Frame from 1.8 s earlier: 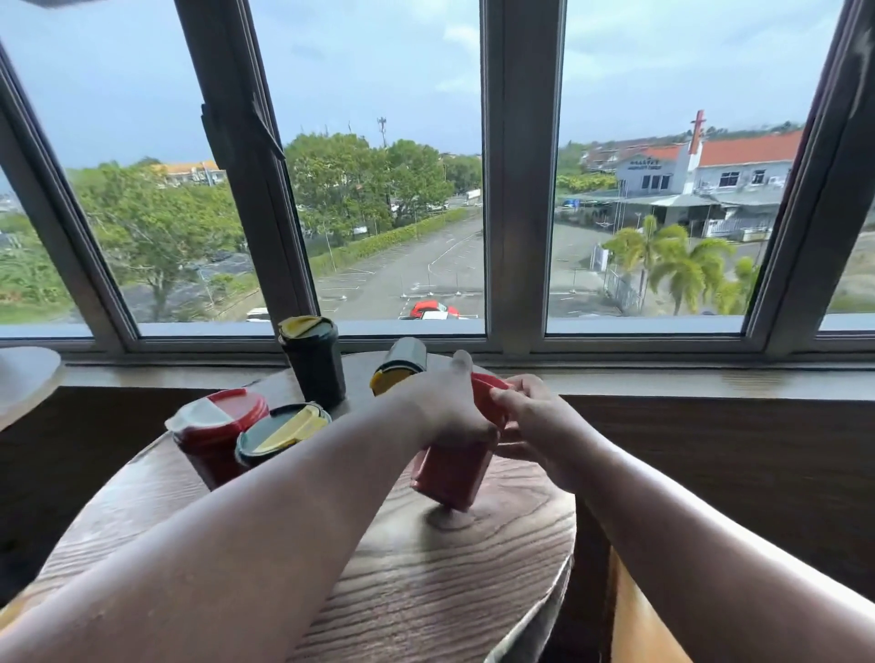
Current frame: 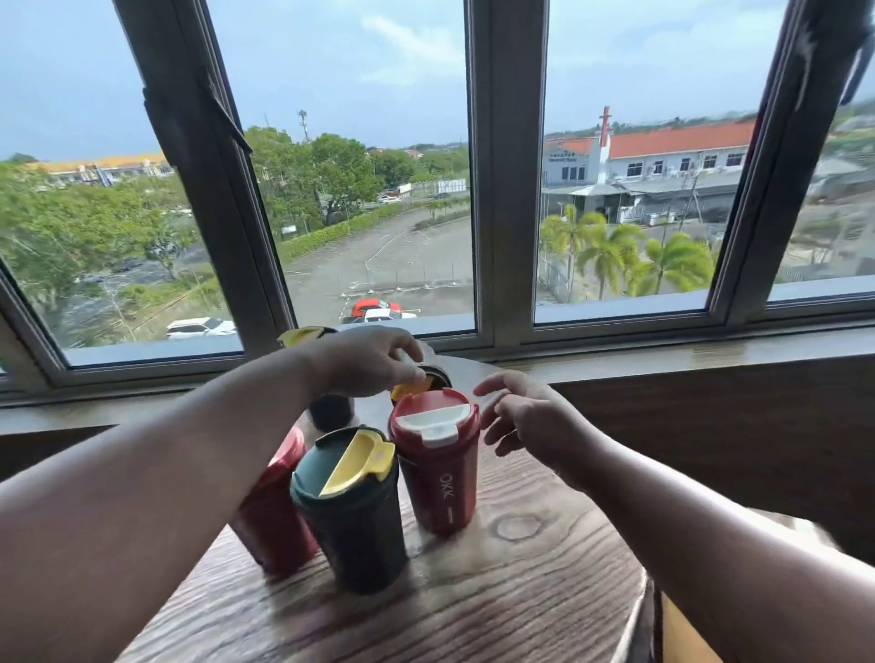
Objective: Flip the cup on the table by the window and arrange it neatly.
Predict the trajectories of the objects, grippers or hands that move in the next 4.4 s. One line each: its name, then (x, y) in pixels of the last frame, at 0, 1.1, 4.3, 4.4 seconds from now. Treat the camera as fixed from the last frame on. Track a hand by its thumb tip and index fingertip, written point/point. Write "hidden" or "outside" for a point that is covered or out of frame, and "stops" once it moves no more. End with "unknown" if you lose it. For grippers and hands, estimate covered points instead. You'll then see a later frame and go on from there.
green cup with yellow lid flap: (422, 377) (424, 379) (405, 392) (408, 394)
left hand: (428, 392)/(424, 365) (414, 378)/(414, 360) (323, 399)/(321, 353) (324, 402)/(325, 352)
right hand: (504, 415)/(475, 402) (436, 389)/(433, 367) (383, 361)/(381, 359) (381, 367)/(380, 368)

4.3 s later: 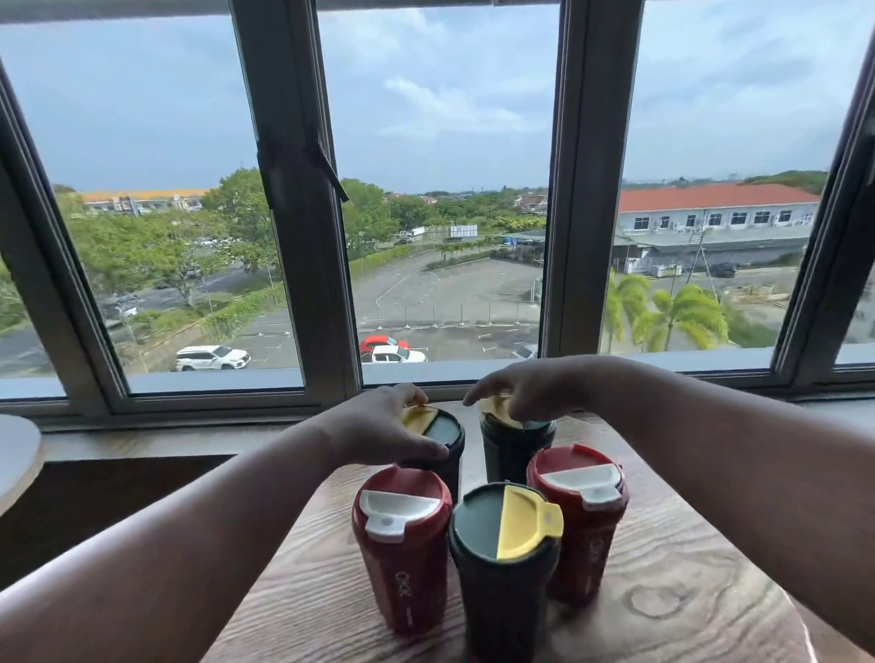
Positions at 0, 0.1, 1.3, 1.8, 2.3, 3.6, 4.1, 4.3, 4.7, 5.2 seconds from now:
red cup with white lid flap: (577, 519) (577, 519) (577, 519) (577, 519) (577, 519) (577, 519) (577, 519) (578, 522) (574, 512) (557, 485)
green cup with yellow lid flap: (517, 444) (516, 446) (485, 436) (486, 437) (487, 438) (494, 435) (495, 424) stops
green cup with yellow lid flap: (505, 567) (505, 567) (505, 567) (505, 567) (505, 567) (505, 567) (505, 567) (505, 569) (506, 572) (526, 558)
left hand: (447, 449)/(431, 400) (447, 451)/(435, 398) (463, 459)/(441, 407) (456, 459)/(443, 405) (446, 451)/(434, 401) (436, 458)/(419, 427) unknown
right hand: (504, 412)/(483, 408) (498, 418)/(481, 417) (509, 405)/(513, 402) unknown

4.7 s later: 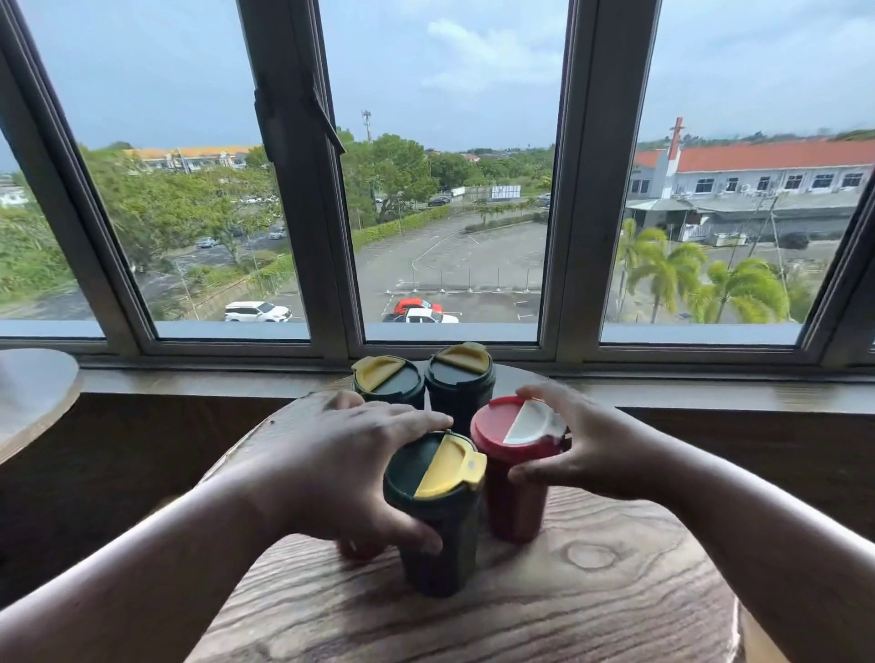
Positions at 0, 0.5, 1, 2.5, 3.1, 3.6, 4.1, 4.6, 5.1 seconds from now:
red cup with white lid flap: (517, 466) (505, 440) (509, 441) (505, 443) (511, 437) stops
green cup with yellow lid flap: (390, 387) (390, 387) (390, 387) (390, 387) (390, 387) (390, 387) (390, 387) (399, 399) (410, 394)
green cup with yellow lid flap: (435, 511) (458, 500) (463, 502) (471, 511) (474, 506) stops
left hand: (449, 532)/(468, 410) (475, 518)/(488, 401) (495, 530)/(491, 415) (485, 536)/(481, 425) (488, 529)/(485, 420) (491, 526)/(479, 421) (420, 388)/(391, 339) (408, 394)/(377, 360) (394, 419)/(359, 383)
right hand: (509, 487)/(509, 392) (512, 458)/(491, 376) (517, 453)/(493, 379) (524, 462)/(501, 388) (528, 460)/(506, 385) (534, 463)/(504, 381) (484, 357)/(486, 347) (474, 367)/(469, 346) (474, 365)/(467, 330)

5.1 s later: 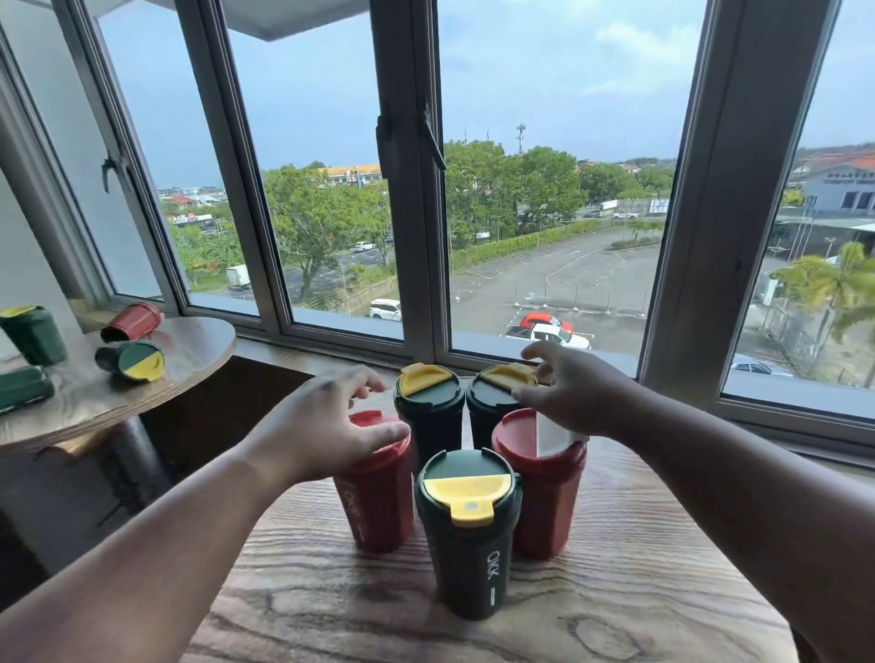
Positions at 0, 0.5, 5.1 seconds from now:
red cup with white lid flap: (540, 481) (540, 481) (553, 464)
red cup with white lid flap: (375, 485) (383, 480) (392, 491)
left hand: (408, 427)/(390, 386) (393, 498)/(405, 401) unknown
right hand: (513, 390)/(519, 353) (507, 404)/(512, 362) (578, 434)/(565, 440)

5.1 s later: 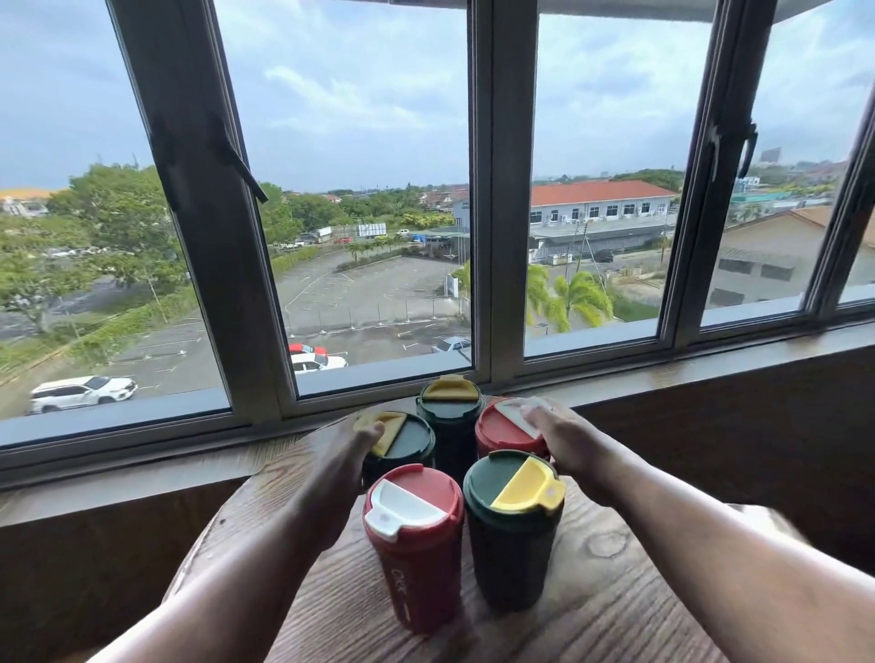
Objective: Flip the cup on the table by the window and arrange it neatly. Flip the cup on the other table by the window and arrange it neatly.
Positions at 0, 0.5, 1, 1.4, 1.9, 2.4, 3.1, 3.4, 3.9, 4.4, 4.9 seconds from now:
green cup with yellow lid flap: hidden hidden (392, 450) (392, 450) (392, 450) (392, 450) (391, 445) (382, 446) (379, 447) (370, 447) (370, 447)
right hand: (527, 410)/(515, 420) (520, 406)/(505, 416) (484, 383)/(486, 384) (465, 396)/(465, 389) (462, 391)/(467, 395) (443, 387)/(441, 382) (458, 444)/(426, 384) (450, 441)/(421, 383) (448, 442)/(422, 384) (432, 400)/(422, 366) (184, 451)/(177, 423)

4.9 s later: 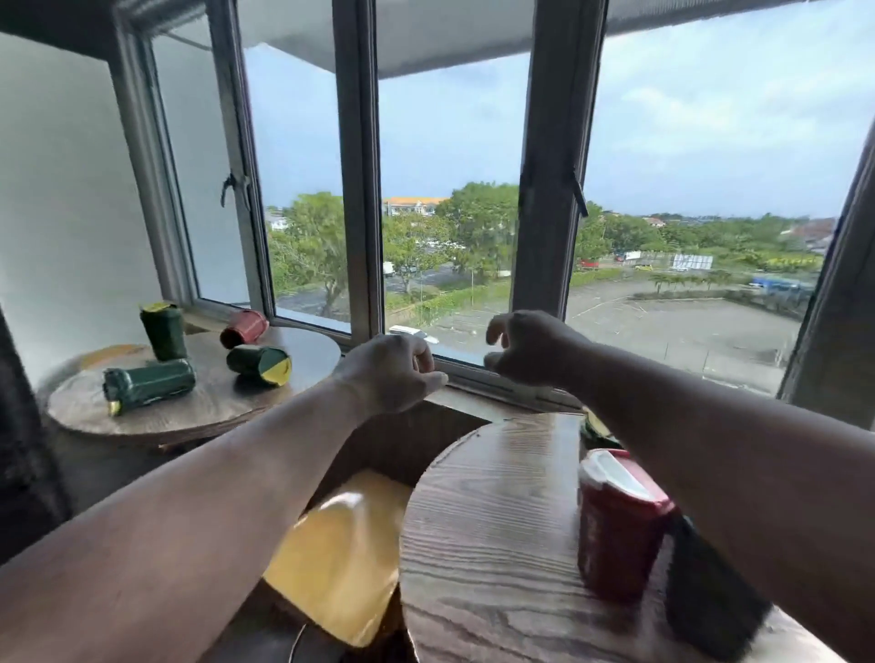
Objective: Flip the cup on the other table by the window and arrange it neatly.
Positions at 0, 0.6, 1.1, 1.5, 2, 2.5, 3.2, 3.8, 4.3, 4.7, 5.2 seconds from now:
green cup with yellow lid flap: (149, 384) (149, 384) (149, 384) (135, 379) (153, 345) (158, 347) stops
green cup with yellow lid flap: (260, 364) (260, 364) (260, 364) (260, 364) (260, 364) (260, 364) (260, 364) (273, 370) (258, 346) (242, 346) (223, 354)
left hand: (446, 375)/(427, 377) (149, 365)/(142, 366) (130, 373)/(136, 347) (117, 399)/(128, 358) (129, 349)/(154, 319) (146, 334)/(182, 314) (194, 320)/(215, 309) (255, 371)/(289, 342) (259, 343)/(272, 321) (236, 333)/(252, 312) (211, 334)/(230, 320)
right hand: (487, 358)/(488, 343) (175, 365)/(191, 363) (149, 358)/(155, 345) (142, 383)/(138, 360) (144, 356)/(164, 338) (162, 359)/(161, 340) (223, 333)/(218, 323) (290, 352)/(285, 359) (265, 320)/(268, 330) (242, 322)/(251, 323) (223, 323)/(233, 330)

